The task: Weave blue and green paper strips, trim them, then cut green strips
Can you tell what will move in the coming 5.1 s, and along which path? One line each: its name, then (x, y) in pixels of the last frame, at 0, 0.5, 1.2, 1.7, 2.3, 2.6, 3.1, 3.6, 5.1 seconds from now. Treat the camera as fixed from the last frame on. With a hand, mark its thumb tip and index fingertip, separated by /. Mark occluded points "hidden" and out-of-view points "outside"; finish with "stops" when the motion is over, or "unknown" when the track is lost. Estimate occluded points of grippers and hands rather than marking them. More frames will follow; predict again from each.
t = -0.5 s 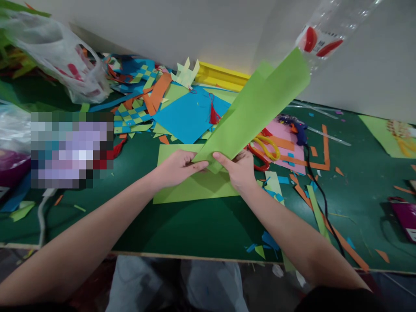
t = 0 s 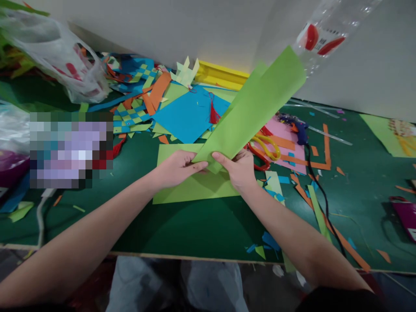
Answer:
long folded green paper: (249, 113) (247, 113) (245, 114) (214, 87) (219, 88) (224, 107) (229, 138) (200, 128) (175, 117)
left hand: (211, 166)/(209, 172) (211, 166)/(209, 171) (214, 174)/(213, 175) (207, 162)/(204, 156) (208, 166)/(209, 160) (211, 171)/(212, 164) (204, 179)/(204, 176) (161, 116)/(159, 122) (196, 151)/(193, 149)
right hand: (213, 156)/(216, 145) (212, 156)/(216, 146) (209, 160)/(212, 153) (204, 164)/(201, 159) (206, 162)/(208, 168) (217, 149)/(221, 157) (268, 118)/(268, 124) (231, 145)/(234, 147) (210, 161)/(216, 168)

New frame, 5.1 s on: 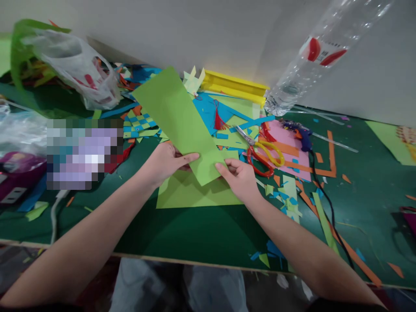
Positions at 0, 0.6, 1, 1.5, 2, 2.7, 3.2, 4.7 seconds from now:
long folded green paper: (182, 124) (207, 116) (212, 122) (219, 117) (198, 124) (192, 123) (183, 139) (175, 165)
left hand: (201, 157)/(198, 154) (214, 167)/(200, 173) (211, 169)/(203, 168) (213, 163)/(207, 155) (212, 169)/(210, 165) (190, 136)/(181, 151) (196, 144)/(190, 140) (198, 159)/(210, 155)
right hand: (215, 166)/(221, 173) (223, 159)/(226, 168) (226, 157)/(231, 166) (229, 155)/(235, 166) (220, 162)/(225, 169) (218, 164)/(223, 173) (213, 171)/(220, 176) (209, 191)/(202, 182)

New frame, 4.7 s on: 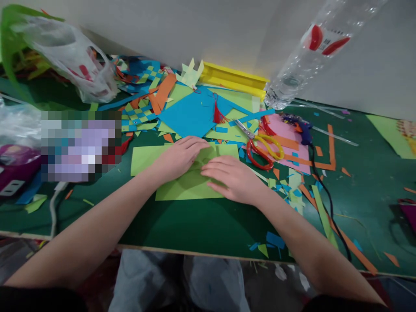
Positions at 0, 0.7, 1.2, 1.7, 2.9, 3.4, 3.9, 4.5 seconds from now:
long folded green paper: (174, 159) (178, 163) (179, 164) (180, 164) (182, 163) (183, 163) (186, 161) (190, 162)
red and yellow handled scissors: (259, 145) (257, 143) (256, 144) (267, 142) (248, 171) (250, 174) (263, 166) (257, 174)
wide flat green paper sheet: (199, 173) (204, 173) (206, 174) (206, 174) (206, 174) (206, 174) (211, 172) (211, 173)
left hand: (198, 152)/(210, 148) (204, 157)/(208, 152) (201, 158)/(204, 143) (201, 158)/(207, 143) (204, 161)/(215, 156) (203, 161)/(214, 156) (206, 157)/(213, 143) (203, 162)/(207, 141)
right hand: (209, 184)/(201, 175) (250, 150)/(249, 152) (256, 151)/(263, 140) (265, 152)/(270, 143) (254, 182)/(249, 158) (261, 182)/(253, 166) (264, 179)/(264, 157) (260, 185)/(256, 164)

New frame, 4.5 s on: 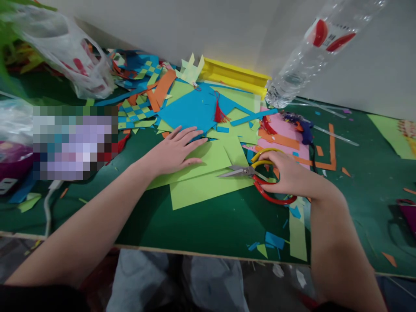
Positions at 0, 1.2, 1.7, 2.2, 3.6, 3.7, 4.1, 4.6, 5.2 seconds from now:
long folded green paper: (188, 161) (194, 160) (194, 160) (194, 160) (196, 158) (196, 158) (196, 157) (199, 161) (202, 158)
red and yellow handled scissors: (257, 173) (267, 167) (266, 168) (265, 167) (247, 168) (248, 170) (241, 171) (250, 170) (243, 171)
left hand: (202, 161)/(206, 139) (200, 157)/(208, 143) (200, 157)/(207, 143) (201, 156)/(208, 143) (205, 161)/(218, 154) (205, 161)/(218, 154) (205, 159)/(218, 154) (211, 159)/(221, 151) (204, 160)/(217, 151)
right hand: (259, 185)/(256, 164) (270, 178)/(265, 159) (270, 178)/(265, 159) (268, 177)/(264, 158) (254, 179)/(250, 157) (255, 179)/(250, 159) (247, 182)/(245, 163) (255, 180)/(251, 161) (250, 181)/(245, 162)

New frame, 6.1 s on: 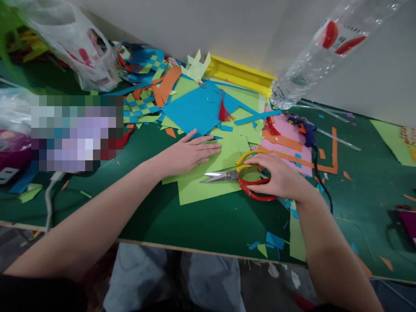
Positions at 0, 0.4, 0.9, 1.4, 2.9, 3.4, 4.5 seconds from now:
red and yellow handled scissors: (240, 175) (239, 176) (251, 165) (240, 168) (225, 178) (221, 178) (270, 142)
left hand: (208, 157)/(222, 150) (211, 154)/(220, 148) (208, 154)/(218, 148) (207, 154)/(219, 147) (207, 153)/(219, 146) (207, 154)/(219, 145) (206, 164)/(211, 147)
right hand: (247, 184)/(243, 166) (246, 185)/(242, 167) (256, 176)/(255, 156) (245, 178)/(245, 160) (229, 187)/(229, 169) (226, 189)/(225, 170) (268, 151)/(282, 139)

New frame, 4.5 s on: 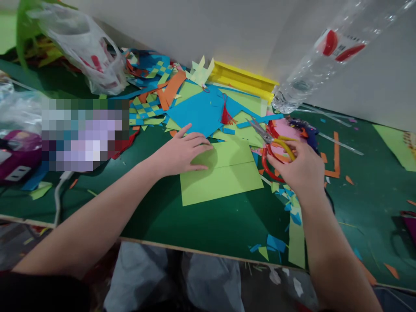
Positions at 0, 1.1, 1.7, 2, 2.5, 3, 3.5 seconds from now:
long folded green paper: (211, 154) (211, 149) (201, 119) (208, 139) (210, 138) (210, 143) (208, 145)
left hand: (208, 166)/(214, 149) (201, 153)/(202, 157) (191, 131)/(192, 128) (197, 143)/(201, 135) (203, 150)/(199, 130) (201, 144)/(201, 126) (203, 147)/(208, 144)
right hand: (269, 154)/(283, 142) (269, 156)/(280, 143) (248, 152)/(243, 145) (223, 143)/(220, 144) (214, 155)/(219, 141) (217, 154)/(221, 145) (217, 153)/(217, 151)

